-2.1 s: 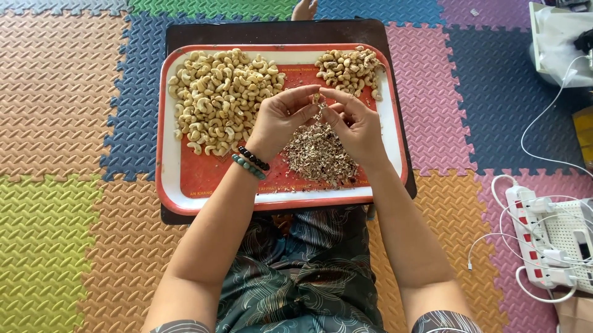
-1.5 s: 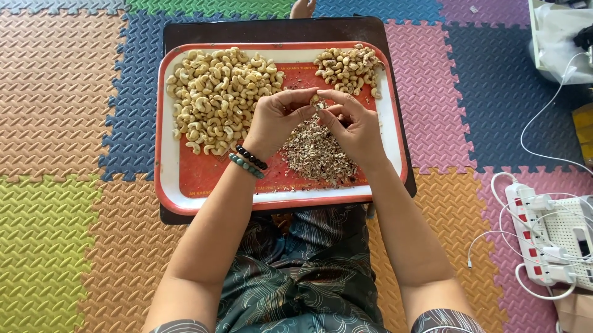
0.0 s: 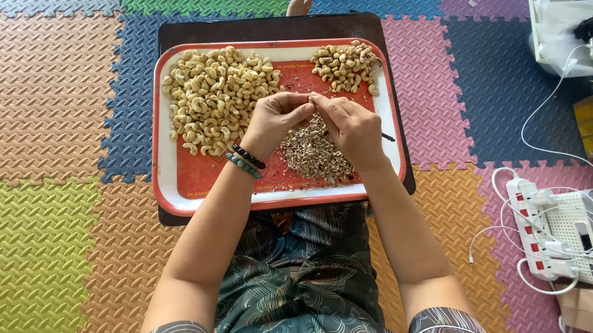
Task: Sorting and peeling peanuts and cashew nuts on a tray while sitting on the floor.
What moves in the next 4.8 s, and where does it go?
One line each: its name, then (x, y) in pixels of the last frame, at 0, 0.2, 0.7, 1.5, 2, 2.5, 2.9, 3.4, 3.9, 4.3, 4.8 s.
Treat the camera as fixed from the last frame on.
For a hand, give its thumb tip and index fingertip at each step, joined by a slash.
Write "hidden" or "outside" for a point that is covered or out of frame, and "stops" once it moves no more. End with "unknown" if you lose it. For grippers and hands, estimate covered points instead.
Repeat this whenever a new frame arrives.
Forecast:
left hand: (309, 105)/(309, 96) (304, 99)/(308, 94) (297, 94)/(301, 86) (307, 105)/(306, 86) (308, 104)/(307, 90) (304, 101)/(307, 99) stops

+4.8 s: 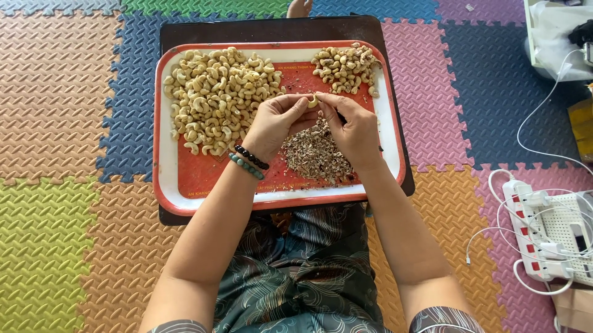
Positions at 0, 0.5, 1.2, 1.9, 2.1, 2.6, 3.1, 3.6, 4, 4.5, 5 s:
small black-handled knife: (344, 120) (341, 121) (343, 124) (342, 123) (342, 123) (342, 124) (341, 123) (347, 125) (353, 117) (400, 116) (377, 116)
cashew nut: (373, 92) (373, 92) (373, 92) (373, 92) (373, 92) (373, 92) (373, 92) (373, 92) (373, 92) (373, 92) (336, 97)
left hand: (303, 98)/(309, 97) (303, 95)/(303, 88) (303, 98)/(306, 96) (304, 101)/(306, 95) (303, 101)/(307, 96) (303, 102)/(307, 95) (304, 102)/(308, 94) (302, 102)/(307, 97) (313, 105)/(305, 89) (274, 86)/(268, 68) (305, 103)/(310, 95)
right hand: (321, 104)/(316, 95) (315, 108)/(312, 101) (314, 113)/(312, 100) (318, 109)/(312, 94) (315, 108)/(312, 95) (319, 107)/(313, 95) (316, 112)/(312, 95) (319, 111)/(310, 97) (332, 100)/(329, 84) (387, 94)/(403, 60) (336, 100)/(349, 69)

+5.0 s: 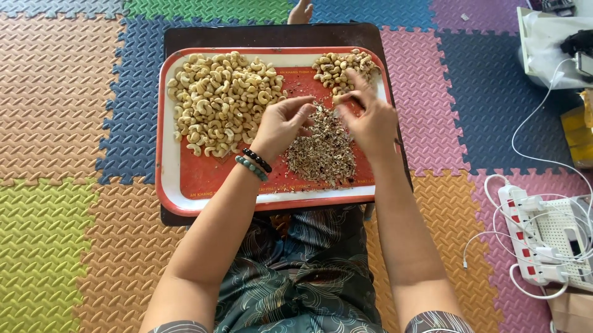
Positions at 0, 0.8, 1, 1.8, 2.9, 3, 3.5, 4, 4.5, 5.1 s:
small black-handled knife: (378, 118) (345, 123) (345, 124) (346, 125) (346, 126) (346, 126) (347, 128) (347, 125) (344, 126) (343, 129)
cashew nut: (338, 99) (315, 102) (314, 102) (316, 106) (316, 108) (317, 110) (315, 109) (316, 110) (311, 102) (309, 105)
right hand: (337, 102)/(351, 71) (319, 113)/(318, 94) (319, 114)/(317, 96) (322, 108)/(317, 99) (322, 109)/(318, 102) (323, 109)/(319, 102) (322, 110)/(318, 103) (322, 108)/(319, 102) (319, 112)/(315, 103) (316, 115)/(310, 108)

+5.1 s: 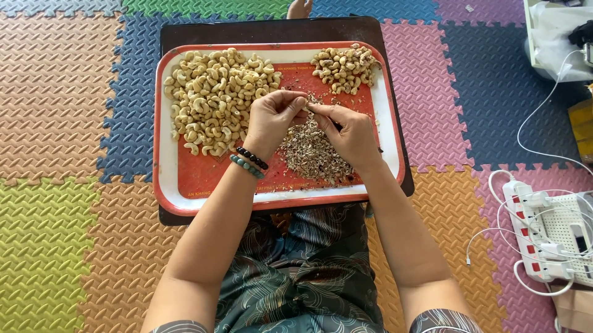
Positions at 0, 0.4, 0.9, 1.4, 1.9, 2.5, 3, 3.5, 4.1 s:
left hand: (299, 98)/(301, 94) (299, 99)/(302, 94) (300, 98)/(304, 92) (303, 100)/(306, 94) (302, 100)/(307, 96) (303, 99)/(305, 87) (309, 105)/(308, 89) stops
right hand: (313, 113)/(307, 107) (314, 113)/(308, 108) (317, 111)/(313, 101) (314, 114)/(313, 97) (317, 112)/(310, 97) (319, 109)/(315, 93) (321, 107)/(316, 93) (317, 112)/(315, 96) (321, 110)/(317, 101)

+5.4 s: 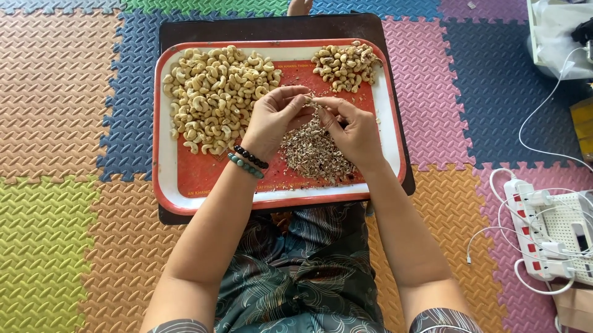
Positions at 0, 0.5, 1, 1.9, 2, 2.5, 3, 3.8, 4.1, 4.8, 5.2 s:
left hand: (301, 96)/(303, 88) (314, 109)/(308, 86) (315, 110)/(310, 88) (311, 107)/(311, 92) stops

